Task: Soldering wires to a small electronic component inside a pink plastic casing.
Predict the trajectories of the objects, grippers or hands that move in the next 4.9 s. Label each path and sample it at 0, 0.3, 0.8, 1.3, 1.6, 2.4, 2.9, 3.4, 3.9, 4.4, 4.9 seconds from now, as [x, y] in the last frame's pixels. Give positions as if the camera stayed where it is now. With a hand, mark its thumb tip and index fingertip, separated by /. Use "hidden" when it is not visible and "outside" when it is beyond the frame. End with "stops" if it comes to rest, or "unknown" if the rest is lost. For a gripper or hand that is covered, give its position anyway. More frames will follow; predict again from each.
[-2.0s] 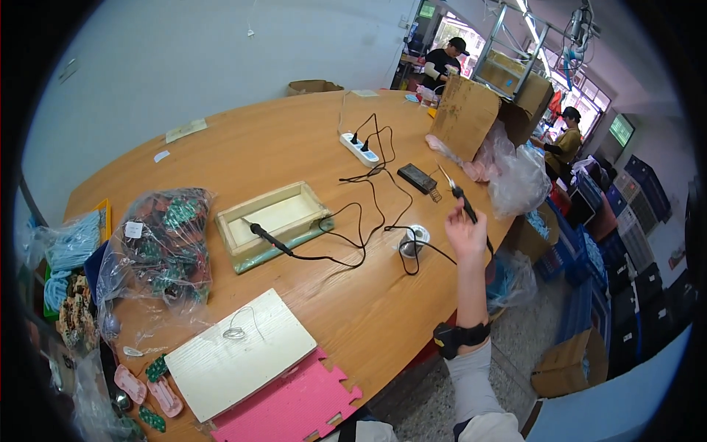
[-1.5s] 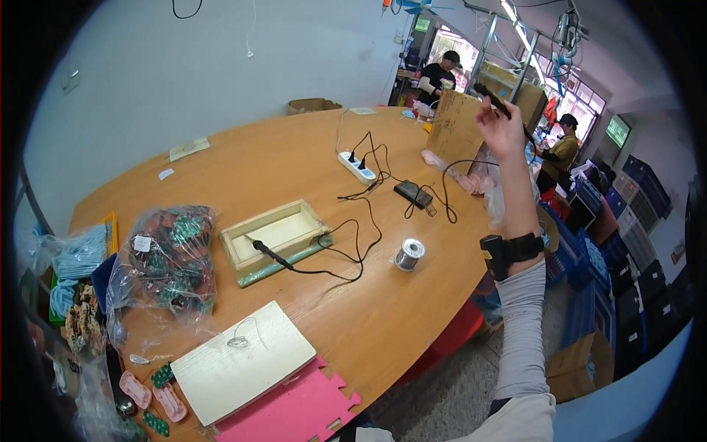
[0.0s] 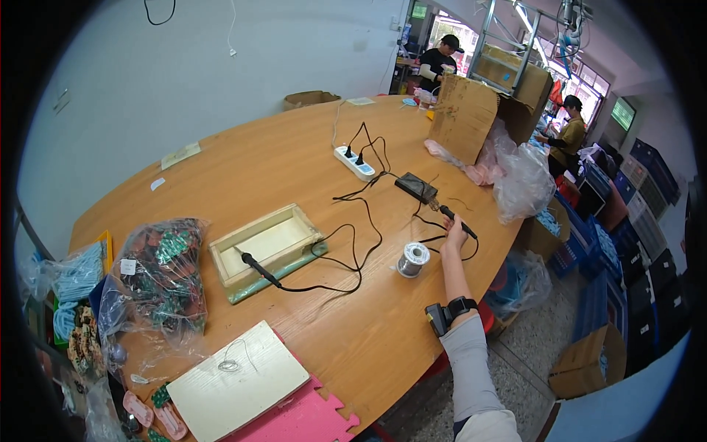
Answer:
black soldering iron: [453, 217] [447, 214] [442, 203] [434, 205] stops
right hand: [457, 215]/[452, 215] [459, 216]/[450, 213] [451, 203]/[446, 205] [454, 210]/[443, 217] [392, 295]/[387, 285] [367, 384]/[355, 365] [365, 388]/[349, 370] [364, 384]/[353, 368] stops

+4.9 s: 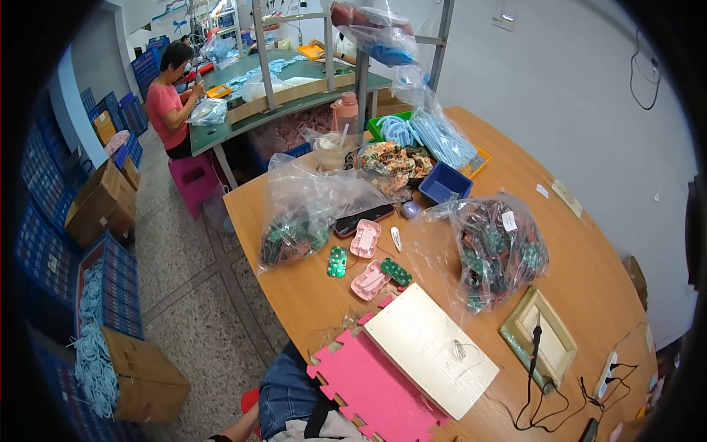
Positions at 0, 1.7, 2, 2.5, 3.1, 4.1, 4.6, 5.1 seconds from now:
pink casing with wired circuit board: [370, 280] [346, 258] [369, 256] [341, 260] [350, 305] [350, 305] [350, 305] hidden
pink casing with wired circuit board: [366, 238] [366, 238] [366, 238] [366, 238] [367, 237] [422, 415] outside outside
left hand: [260, 404]/[258, 399] [350, 277]/[338, 237] [332, 256]/[366, 208] [337, 281]/[334, 240] [374, 259]/[368, 223] [366, 417]/[468, 344] outside outside/[530, 441]
right hand: outside outside/[471, 437] [426, 358]/[460, 320] [408, 404]/[424, 387] [379, 420]/[388, 410] outside/[457, 410] unknown

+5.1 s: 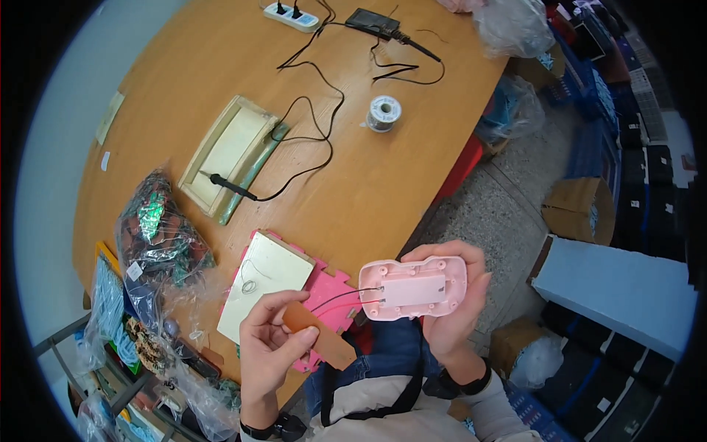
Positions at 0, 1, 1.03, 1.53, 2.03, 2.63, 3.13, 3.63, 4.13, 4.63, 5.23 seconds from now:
pink casing with wired circuit board: [412, 288] [674, 223] [675, 223] [672, 184] [669, 160] [653, 111] [648, 93] [642, 79] [633, 66] [627, 61] [628, 57]
left hand: [315, 333]/[301, 292] [645, 214]/[640, 195] [647, 212]/[642, 195] [653, 170]/[649, 161] [658, 160]/[659, 156] [642, 106]/[640, 104] [639, 84]/[638, 88] [635, 75]/[633, 76] [628, 63]/[627, 66] [622, 58]/[620, 60] [624, 56]/[621, 57]
right hand: [493, 270]/[438, 251] [665, 235]/[664, 227] [666, 235]/[665, 228] [668, 197]/[665, 192] [663, 167]/[661, 162] [651, 118]/[648, 114] [646, 96]/[643, 94] [639, 78]/[636, 77] [629, 78]/[628, 75] [627, 71]/[626, 70] [627, 65]/[626, 63]

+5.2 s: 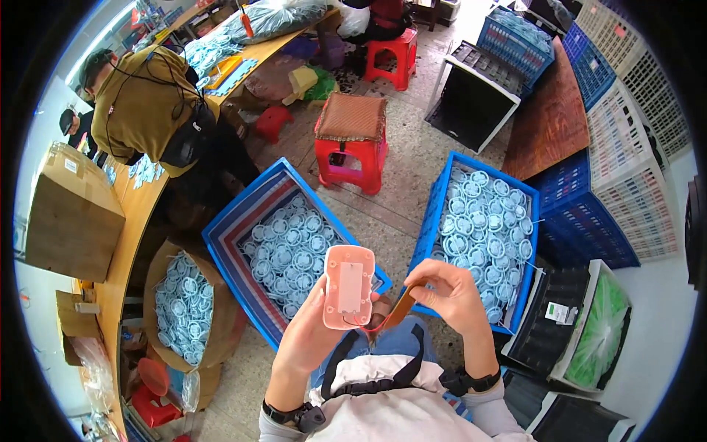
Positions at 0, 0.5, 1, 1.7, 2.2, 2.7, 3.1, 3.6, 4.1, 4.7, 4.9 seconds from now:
pink casing with wired circuit board: [349, 287] [332, 337] [275, 314] [353, 202] [389, 117] [400, 73] [402, 40] [344, 1] outside outside outside
left hand: [319, 287]/[348, 267] [306, 338]/[339, 316] [262, 330]/[284, 286] [350, 204]/[350, 204] [397, 111]/[389, 105] [375, 92]/[370, 89] [366, 49]/[366, 52] [312, 14]/[310, 13] [311, 13]/[309, 7] [362, 5]/outside [362, 7]/outside
right hand: [410, 296]/[405, 287] [358, 331]/[354, 314] [333, 342]/[324, 330] [384, 158]/[380, 155] [408, 128]/[396, 141] [416, 75]/[406, 77] [419, 38]/[398, 46] [358, 12]/[340, 7] [355, 7]/[339, 6] [376, 8]/[359, 10] [369, 4]/[351, 6]

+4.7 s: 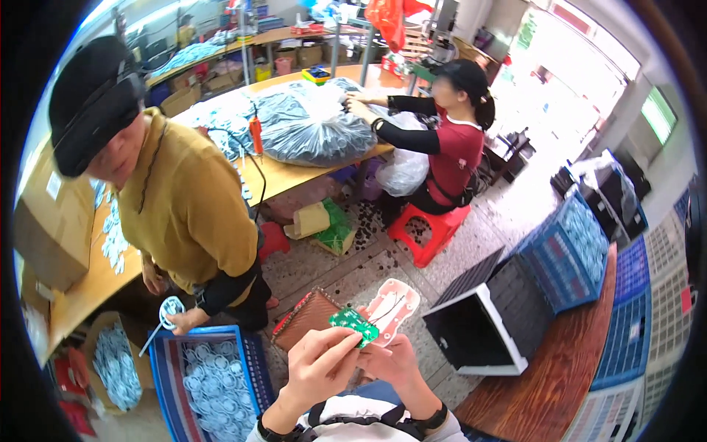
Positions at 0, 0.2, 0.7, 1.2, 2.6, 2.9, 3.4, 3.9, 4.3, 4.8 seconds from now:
pink casing with wired circuit board: [390, 311] [378, 302] [242, 336] [202, 354] [247, 361] [248, 356] hidden hidden hidden outside
left hand: [347, 349]/[354, 339] [344, 357]/[345, 344] [200, 341]/[190, 339] [175, 327]/[181, 324] [217, 371]/[221, 366] [220, 361]/[216, 352] [248, 401]/[245, 392] outside outside outside
right hand: [383, 335]/[359, 311] [374, 327]/[345, 305] [258, 348]/[234, 347] [206, 366]/[186, 367] [255, 369]/[248, 373] [260, 362]/[250, 364] [313, 381]/[311, 371] [299, 423]/[297, 419] [288, 434]/[283, 426] [287, 431]/[283, 427]

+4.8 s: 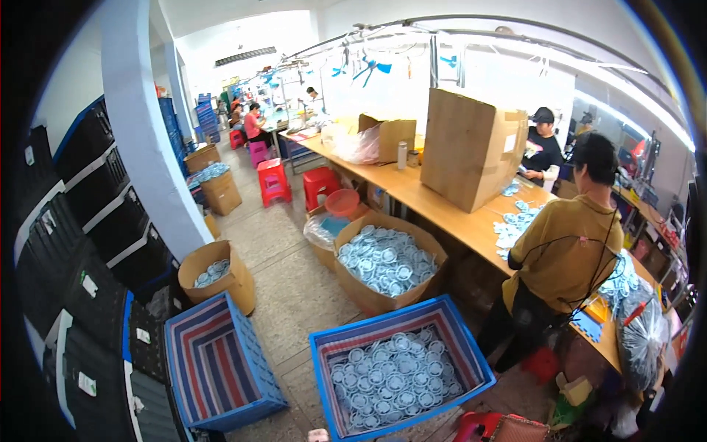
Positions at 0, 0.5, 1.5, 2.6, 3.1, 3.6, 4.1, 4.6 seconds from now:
pink casing with wired circuit board: [318, 435] hidden hidden hidden hidden [291, 234] [350, 170] [367, 169]
left hand: outside outside [249, 345]/[249, 346] [233, 377]/[233, 381] [283, 293]/[282, 296] [292, 236]/[288, 239] [344, 163]/[344, 161] [352, 160]/[353, 157]
right hand: outside outside [265, 376]/[268, 372] [303, 390]/[305, 388] [341, 359]/[345, 358] [312, 351]/[315, 354] [288, 344]/[290, 348] [311, 347]/[310, 350]

